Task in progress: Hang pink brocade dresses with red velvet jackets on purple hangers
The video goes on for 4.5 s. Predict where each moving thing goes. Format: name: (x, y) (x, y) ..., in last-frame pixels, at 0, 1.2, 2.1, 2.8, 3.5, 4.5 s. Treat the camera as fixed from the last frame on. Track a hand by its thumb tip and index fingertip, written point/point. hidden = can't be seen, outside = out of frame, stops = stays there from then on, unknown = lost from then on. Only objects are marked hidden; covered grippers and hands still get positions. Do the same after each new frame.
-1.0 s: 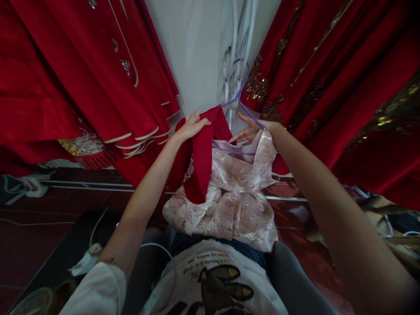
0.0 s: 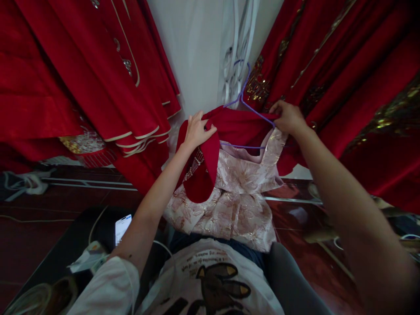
pink brocade dress: (228, 195) (225, 214) stops
red velvet jacket with flower clasps: (220, 133) (231, 142) (233, 148) (233, 149) stops
left hand: (215, 126)/(211, 130) (215, 129)/(211, 132) (226, 154)/(218, 150) (228, 155)/(229, 152) (234, 152)/(231, 152) (218, 151)/(226, 153)

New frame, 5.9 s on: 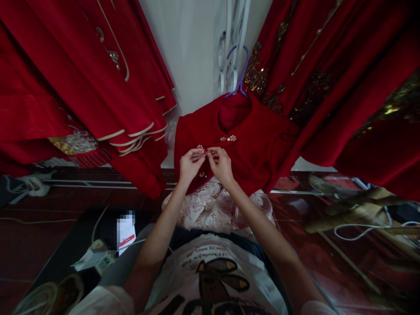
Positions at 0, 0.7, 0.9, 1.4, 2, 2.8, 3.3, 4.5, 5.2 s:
left hand: (205, 156)/(204, 151) (203, 156)/(203, 152) (201, 160)/(200, 155) (205, 184)/(209, 175) (203, 179)/(205, 176) (207, 181)/(206, 177) (205, 182)/(206, 179) (207, 181)/(207, 179) (202, 155)/(204, 151)
right hand: (210, 154)/(208, 151) (210, 152)/(208, 152) (217, 156)/(213, 155) (225, 180)/(224, 174) (230, 189)/(228, 180) (211, 178)/(209, 174) (211, 178)/(210, 176) (215, 180)/(211, 177) (215, 181)/(211, 178)

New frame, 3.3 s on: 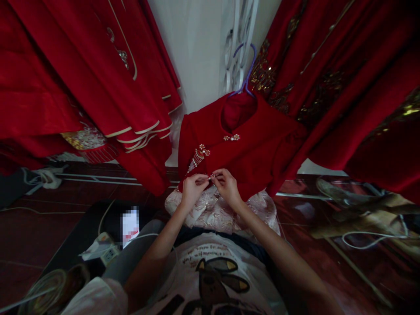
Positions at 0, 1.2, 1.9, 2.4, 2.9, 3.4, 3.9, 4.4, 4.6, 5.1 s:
pink brocade dress: (219, 212) (219, 212) (219, 212) (219, 212) (219, 212) (219, 212) (219, 212) (219, 212) (219, 212) (224, 191)
red velvet jacket with flower clasps: (236, 146) (237, 146) (236, 147) (236, 149) (238, 150) (237, 149) (236, 152) (237, 150) (237, 150) (239, 120)
left hand: (208, 181)/(209, 178) (210, 180)/(210, 178) (206, 154)/(208, 150) (221, 147)/(224, 138) (236, 140)/(236, 138) (236, 140)/(237, 140) (235, 141)/(235, 139) (237, 137)/(236, 136) (238, 137)/(234, 134) (200, 123)/(201, 126)
right hand: (214, 177)/(213, 175) (218, 179)/(214, 176) (218, 180)/(214, 177) (225, 176)/(220, 174) (233, 171)/(227, 167) (243, 159)/(238, 155) (236, 124)/(239, 110) (254, 118)/(252, 104) (241, 117)/(243, 106) (265, 131)/(285, 123)

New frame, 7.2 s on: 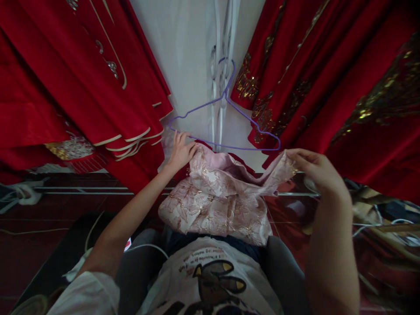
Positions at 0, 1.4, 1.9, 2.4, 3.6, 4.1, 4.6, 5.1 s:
pink brocade dress: (219, 195) (216, 193) (215, 188) (217, 187) (220, 187) (220, 187) (221, 187) (216, 186)
purple hanger: (224, 95) (229, 93) (232, 92) (232, 92) (234, 91) (229, 92) (227, 95) (223, 95)
red velvet jacket with collar: hidden (180, 173) (180, 173) (180, 173) (170, 163) (171, 164) (187, 147) (184, 144)
left hand: (198, 146)/(197, 145) (186, 139)/(188, 142) (167, 135)/(170, 138) (184, 105)/(187, 111) (180, 118)/(177, 122) (200, 103)/(195, 105) (207, 104)/(201, 108) (202, 113)/(199, 110)
right hand: (287, 154)/(283, 154) (274, 120)/(271, 120) (275, 119)/(272, 117) (274, 121)/(271, 123) (274, 121)/(271, 122) (274, 122)/(272, 121) (248, 116)/(246, 127) unknown

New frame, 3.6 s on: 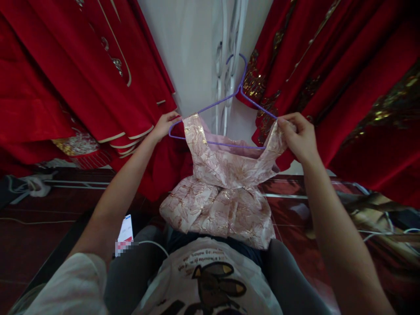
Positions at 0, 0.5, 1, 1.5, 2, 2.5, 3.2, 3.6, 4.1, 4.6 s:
pink brocade dress: (222, 188) (222, 189) (223, 188) (218, 187) (220, 188) (216, 208) stops
purple hanger: (240, 90) (234, 91) (232, 94) (229, 93) (229, 92) (230, 93) stops
red velvet jacket with collar: (172, 162) (173, 164) (189, 147) (187, 143) (189, 142) (222, 124) (225, 126) (222, 143) stops
left hand: (183, 117)/(180, 120) (203, 101)/(199, 104) (210, 103)/(205, 107) (206, 112)/(203, 109) (203, 114)/(204, 116) (203, 120)/(202, 120) (201, 132)/(198, 132) (222, 148)/(221, 149) (217, 147)/(215, 144) (220, 150)/(221, 148)
right hand: (280, 121)/(277, 122) (280, 122)/(278, 121) (253, 116)/(251, 128) unknown

